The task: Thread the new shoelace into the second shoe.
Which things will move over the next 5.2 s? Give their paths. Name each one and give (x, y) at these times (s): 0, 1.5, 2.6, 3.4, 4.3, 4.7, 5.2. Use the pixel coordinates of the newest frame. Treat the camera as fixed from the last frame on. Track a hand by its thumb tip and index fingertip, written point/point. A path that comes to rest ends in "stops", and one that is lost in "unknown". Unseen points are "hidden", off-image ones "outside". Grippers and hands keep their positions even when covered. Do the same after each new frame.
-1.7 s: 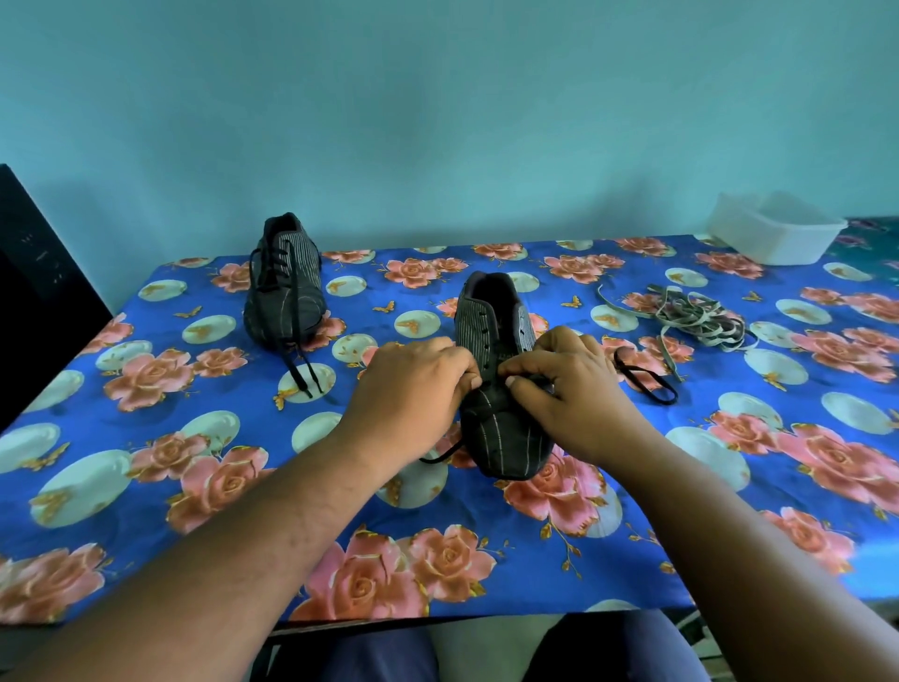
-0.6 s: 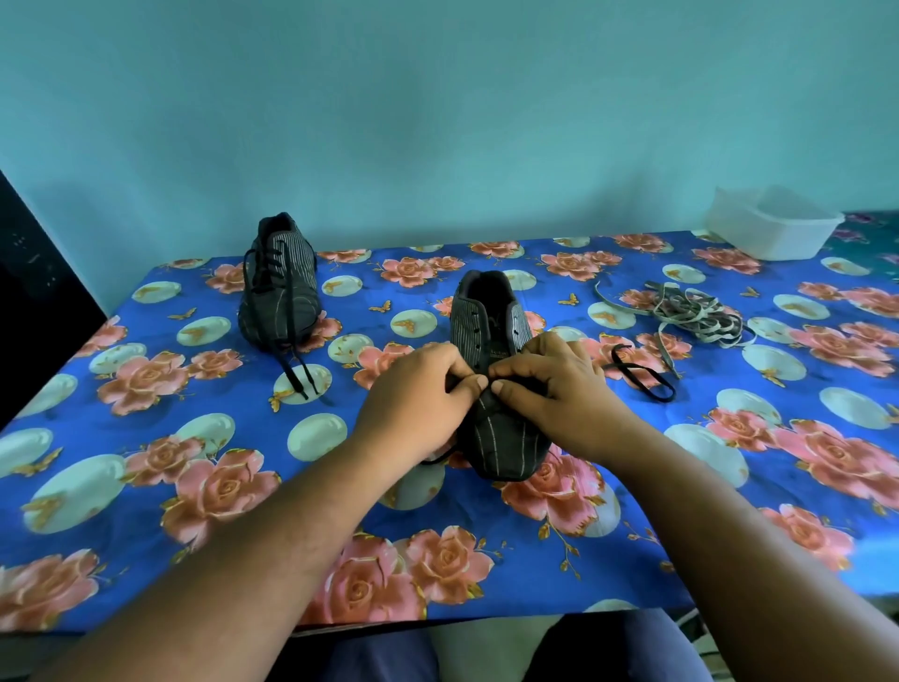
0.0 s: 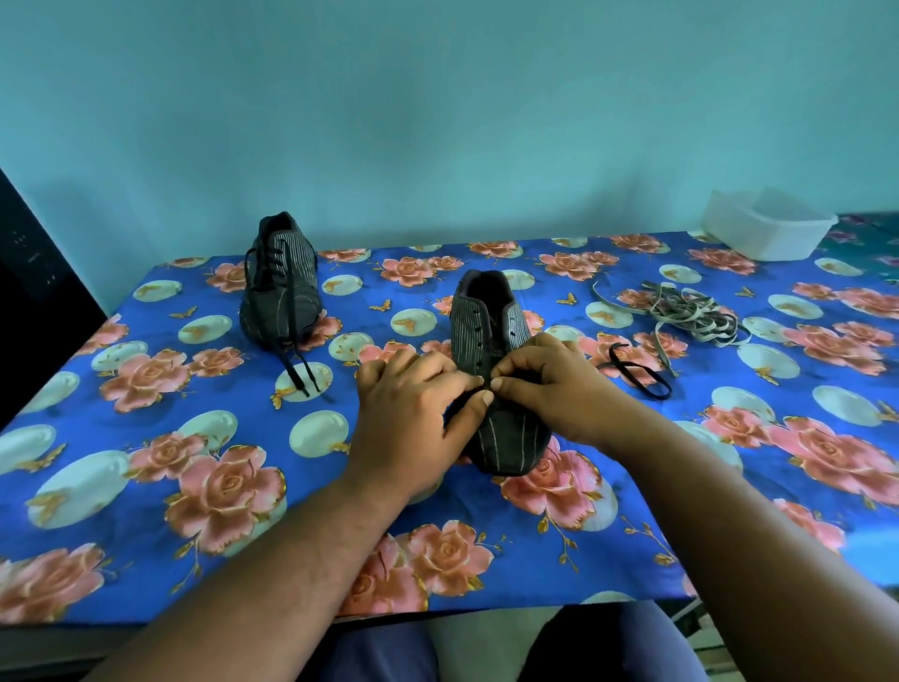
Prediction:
black shoelace: (490, 385) (534, 376) (522, 369) (518, 362) (575, 94) (571, 74) (561, 181)
left hand: (484, 388)/(475, 384) (514, 412)/(475, 353) (505, 391)/(487, 356) (487, 279)/(493, 302) outside outside outside
right hand: (485, 380)/(489, 388) (607, 316)/(614, 294) (544, 365)/(554, 368) (572, 287)/(560, 298) outside outside outside

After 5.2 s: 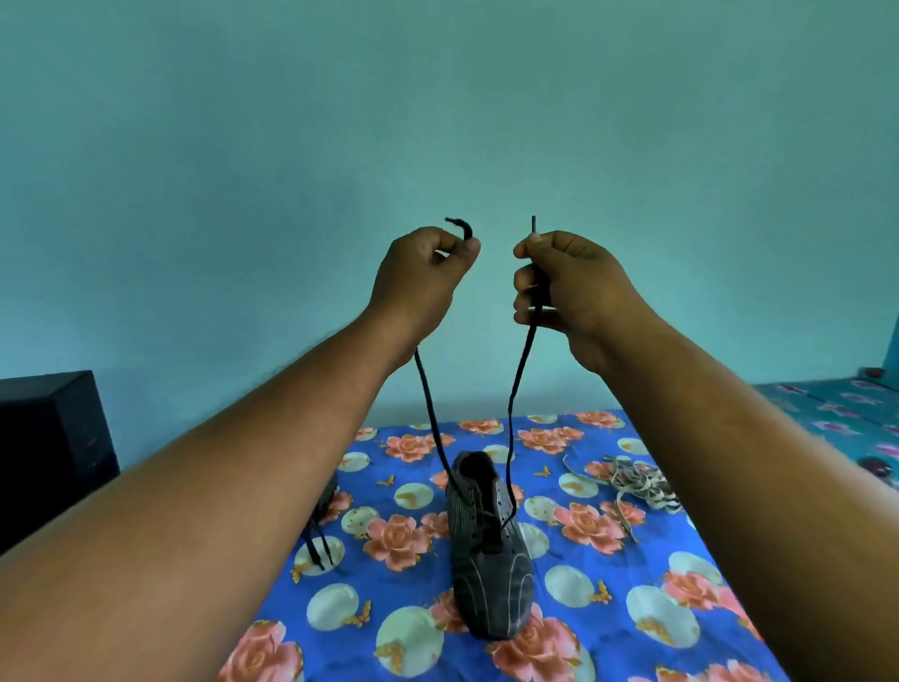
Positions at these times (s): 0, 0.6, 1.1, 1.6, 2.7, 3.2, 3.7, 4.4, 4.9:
black striped shoe: (487, 548) (483, 553) (485, 550) (486, 550) (485, 549) (487, 550) (488, 549) (475, 497) (471, 503)
black shoelace: (511, 422) (483, 545) (497, 549) (505, 546) (508, 537) (493, 549) (536, 566) (516, 535) (464, 500)
left hand: (475, 235)/(468, 259) (475, 555)/(466, 539) (493, 573)/(482, 532) (491, 574)/(498, 548) (473, 561)/(463, 538) (435, 552)/(423, 565) (499, 548)/(470, 531) (483, 501)/(452, 483) (450, 517)/(437, 520)
right hand: (532, 244)/(515, 259) (494, 552)/(493, 540) (510, 549)/(511, 554) (519, 557)/(514, 539) (544, 498)/(544, 509) (576, 541)/(584, 554) (545, 541)/(556, 534) (503, 473)/(504, 477) (480, 498)/(483, 496)

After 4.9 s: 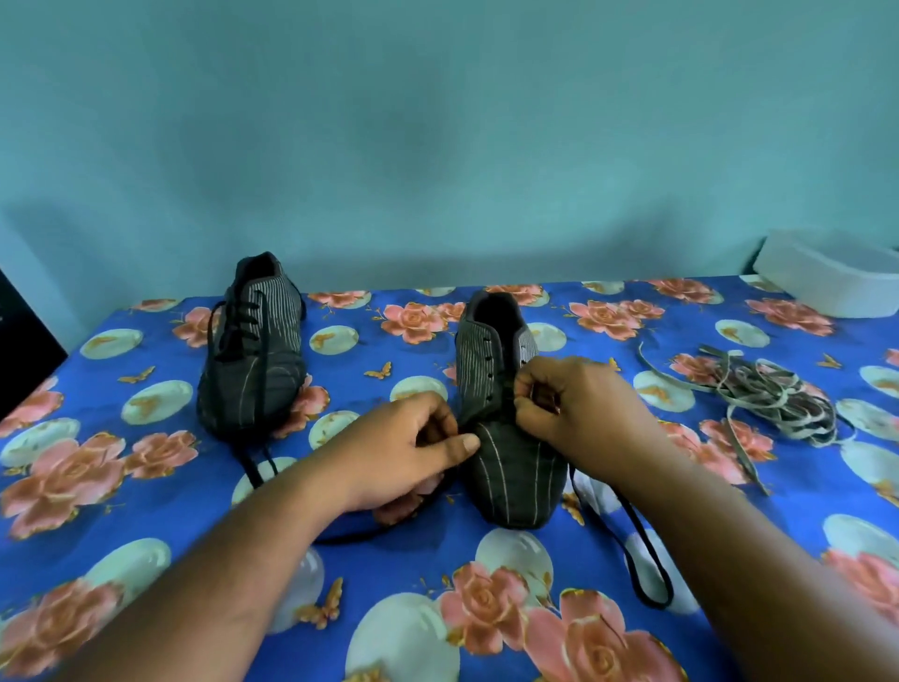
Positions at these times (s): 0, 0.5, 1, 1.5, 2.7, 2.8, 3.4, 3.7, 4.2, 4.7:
black shoelace: (494, 409) (485, 416) (490, 405) (493, 399) (475, 411) (475, 415) (459, 407) (485, 408) (485, 410) (463, 415)
left hand: (473, 438)/(451, 439) (451, 430)/(431, 417) (475, 397)/(480, 377) (458, 379)/(462, 387) (425, 361)/(417, 332) (461, 386)/(460, 373) (391, 356)/(387, 353) (476, 392)/(478, 378) (472, 391)/(470, 395) (433, 379)/(430, 375)
right hand: (521, 408)/(526, 407) (510, 406)/(510, 407) (499, 402)/(499, 404) (536, 369)/(510, 360) (533, 384)/(511, 368) (533, 383)/(511, 369) (530, 385)/(510, 370) (513, 398)/(503, 394) (498, 401)/(497, 402) (520, 383)/(507, 385)

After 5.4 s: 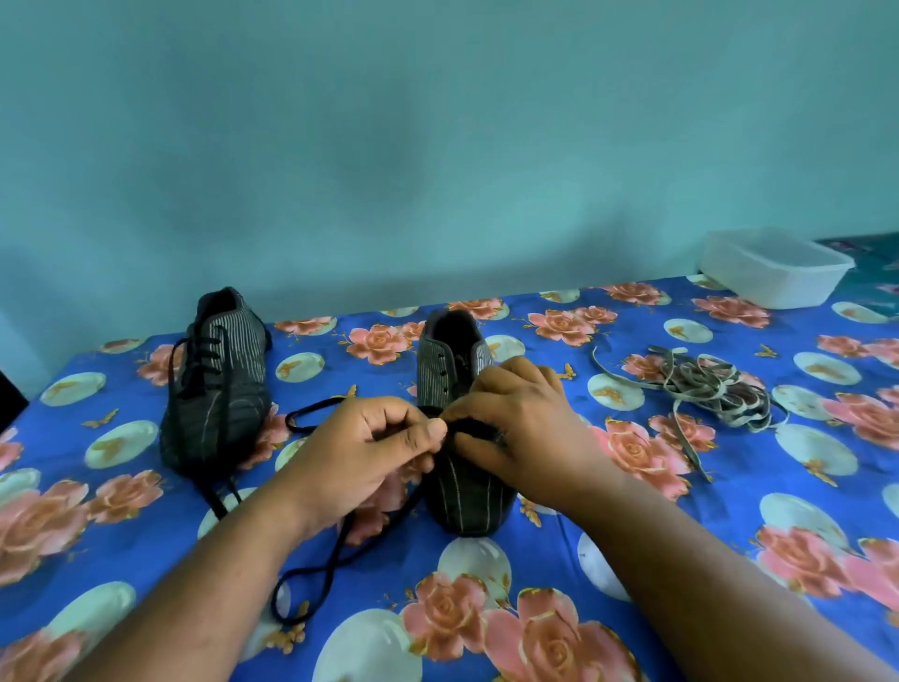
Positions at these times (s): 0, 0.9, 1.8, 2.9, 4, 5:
black shoelace: (428, 422) (510, 401) (493, 403) (479, 393) (479, 407) (484, 409)
left hand: (438, 422)/(430, 451) (445, 399)/(457, 411) (483, 390)/(487, 392) (486, 385)/(484, 381) (480, 405)/(484, 406) (479, 401)/(480, 395)
right hand: (449, 433)/(441, 413) (611, 304)/(595, 322) (506, 353)/(497, 373) (489, 375)/(499, 373) (508, 403)/(482, 381) (505, 406)/(502, 410)

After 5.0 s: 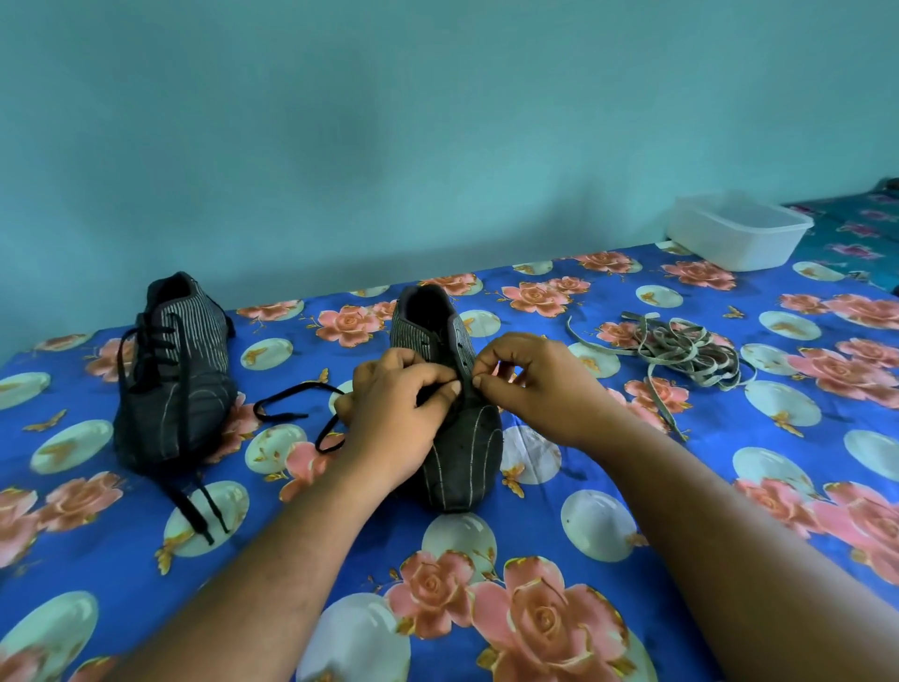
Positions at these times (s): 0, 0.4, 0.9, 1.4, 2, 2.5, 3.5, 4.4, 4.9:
left hand: (456, 378)/(456, 371) (388, 347)/(400, 340) (423, 379)/(397, 406) (407, 368)/(397, 402) (417, 380)/(404, 405) (412, 380)/(408, 407) (412, 372)/(403, 400) (452, 377)/(449, 400) (455, 388)/(454, 399)
right hand: (482, 381)/(480, 385) (643, 290)/(639, 281) (482, 386)/(487, 385) (587, 315)/(593, 321) (487, 382)/(490, 379) (484, 382)/(488, 385) (483, 374)/(477, 361) (478, 376)/(481, 379) (480, 380)/(480, 381)

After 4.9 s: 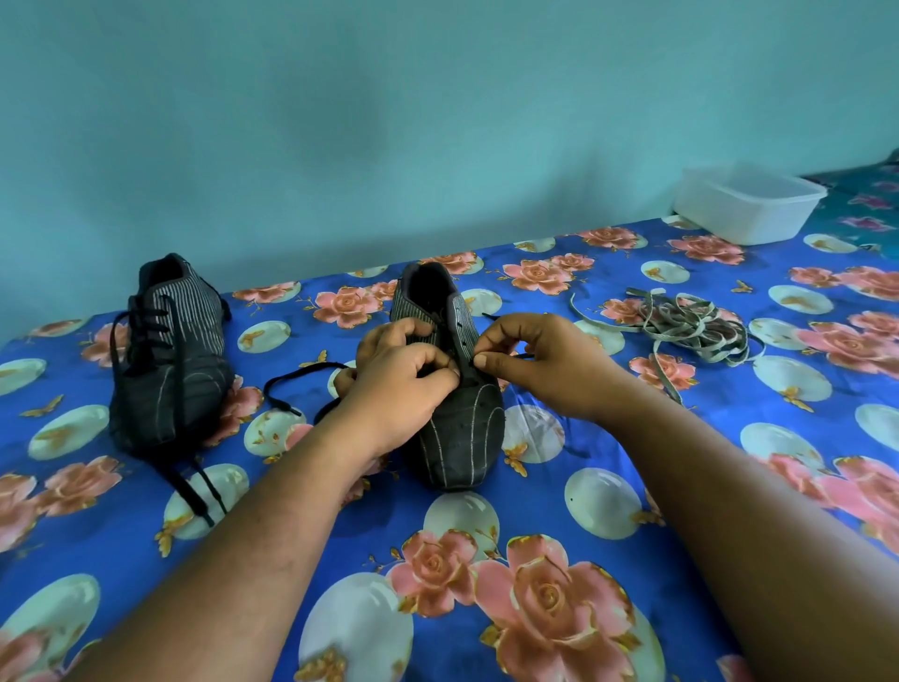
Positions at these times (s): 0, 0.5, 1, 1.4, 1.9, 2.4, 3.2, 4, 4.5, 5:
black shoelace: (468, 370) (468, 370) (466, 369) (467, 371) (465, 368) (469, 365) (476, 364) (495, 366) (488, 380) (470, 373)
left hand: (456, 367)/(455, 377) (454, 361)/(458, 375) (457, 363)/(457, 380) (462, 368)/(455, 378) (445, 352)/(437, 357) (411, 362)/(410, 375) (405, 339)/(392, 357) (432, 349)/(408, 326) (448, 357)/(423, 333) (452, 359)/(420, 321)
right hand: (481, 358)/(481, 360) (480, 360)/(482, 355) (470, 350)/(490, 369) (471, 360)/(484, 366) (479, 355)/(485, 362) (491, 346)/(495, 358) (536, 316)/(558, 354) (556, 354)/(559, 349) (516, 346)/(514, 353) (476, 359)/(478, 362)

